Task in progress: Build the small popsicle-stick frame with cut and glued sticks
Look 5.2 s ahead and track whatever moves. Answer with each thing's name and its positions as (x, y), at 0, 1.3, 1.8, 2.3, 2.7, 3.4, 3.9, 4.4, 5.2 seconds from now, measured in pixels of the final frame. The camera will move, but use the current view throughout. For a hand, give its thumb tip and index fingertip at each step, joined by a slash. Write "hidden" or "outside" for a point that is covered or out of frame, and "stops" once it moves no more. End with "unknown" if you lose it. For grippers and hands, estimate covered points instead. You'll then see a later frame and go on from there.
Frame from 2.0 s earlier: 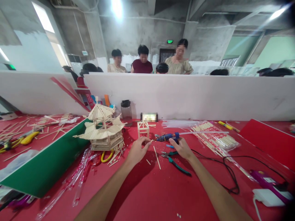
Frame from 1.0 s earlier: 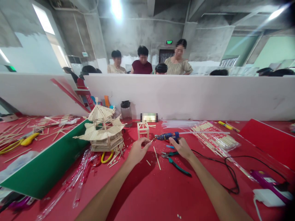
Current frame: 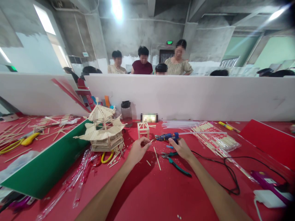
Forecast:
blue hot glue gun: (169, 137) (168, 139) (166, 143) (168, 146) (167, 145) (166, 144) (166, 144) (165, 144) (170, 137)
short cut wooden stick: (151, 141) (147, 139) stops
left hand: (151, 143)/(150, 144) (148, 139)/(147, 142) (147, 139)/(146, 141) (147, 139)/(146, 141) (147, 139)/(146, 141) (147, 139)/(146, 140) (146, 139)/(146, 140) (147, 139)/(147, 139) (149, 140)/(148, 141)
right hand: (170, 139)/(171, 146) (168, 142)/(167, 144) (166, 146)/(167, 147) (166, 148)/(168, 150) (165, 148)/(168, 150) (165, 148)/(168, 150) (164, 147)/(169, 149) (164, 147)/(167, 147) (171, 147)/(174, 145)

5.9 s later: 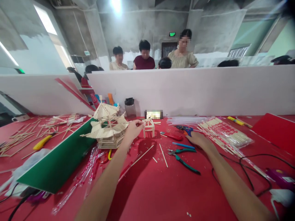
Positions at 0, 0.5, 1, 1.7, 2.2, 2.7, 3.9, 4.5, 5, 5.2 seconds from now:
blue hot glue gun: (186, 129) (184, 127) (181, 129) stops
right hand: (187, 136)/(190, 137) (186, 135)/(189, 133) (184, 136)/(187, 133) (182, 135)/(184, 132) unknown

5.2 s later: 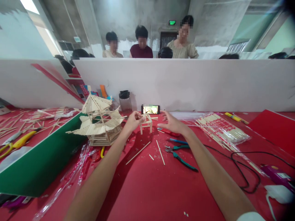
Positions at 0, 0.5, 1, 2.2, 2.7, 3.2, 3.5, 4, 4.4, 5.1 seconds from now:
left hand: (146, 119)/(140, 117) (146, 119)/(141, 117) (146, 118)/(141, 117) (146, 119)/(140, 117) (146, 118)/(141, 116) (146, 118)/(140, 117) (145, 119)/(140, 116) (143, 116)/(139, 114) (145, 119)/(144, 121) (141, 108)/(140, 111)
right hand: (159, 124)/(160, 111) (146, 127)/(147, 109) (148, 124)/(147, 109) stops

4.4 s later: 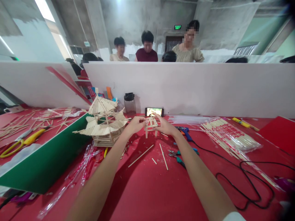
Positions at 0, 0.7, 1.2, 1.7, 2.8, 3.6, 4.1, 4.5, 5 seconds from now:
blue hot glue gun: (183, 130) (183, 130) (183, 130) (183, 130) (183, 130) (185, 123) (181, 114) (176, 120) (172, 122)
left hand: (149, 121)/(148, 124) (146, 111)/(145, 114) (142, 135)/(140, 135) (140, 135)/(137, 136) (145, 123)/(143, 126) (146, 120)/(145, 123) (150, 122)/(148, 125) (152, 123)/(150, 127) (154, 123)/(152, 128)
right hand: (154, 128)/(152, 112) (154, 128)/(152, 112) (154, 128)/(152, 113) (155, 128)/(153, 113) (185, 129)/(192, 134) (184, 128)/(190, 131) (181, 122)/(180, 121) (173, 124)/(174, 128) (170, 126)/(170, 128)

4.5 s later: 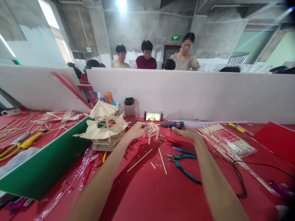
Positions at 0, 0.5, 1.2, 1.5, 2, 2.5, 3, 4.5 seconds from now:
blue hot glue gun: (174, 125) (171, 127) (169, 128) (169, 127) (169, 127) (169, 128) (170, 127) (172, 128)
left hand: (152, 127)/(149, 131) (154, 127)/(151, 132) (154, 128)/(152, 133) (154, 128)/(152, 133) (153, 128)/(152, 133) (153, 128)/(152, 133) (153, 128)/(151, 133) (147, 126)/(145, 125)
right hand: (172, 128)/(173, 132) (168, 130)/(169, 132) (167, 131)/(169, 133) (167, 132)/(169, 133) (167, 132)/(169, 132) (167, 132)/(169, 132) (168, 132)/(169, 132) (173, 137)/(171, 134)

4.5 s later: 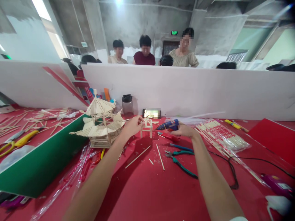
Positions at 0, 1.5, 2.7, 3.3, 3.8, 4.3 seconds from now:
blue hot glue gun: (170, 125) (177, 127) (180, 132) stops
short cut wooden stick: (151, 161) (151, 161) (151, 161) (173, 170) (169, 144) (152, 119)
left hand: (144, 123)/(143, 122) (153, 164)/(151, 162) unknown
right hand: (171, 133)/(169, 131) (177, 133)/(179, 134) (166, 122)/(166, 123) (165, 126)/(164, 126) (165, 124)/(165, 125) (154, 120)/(154, 120)

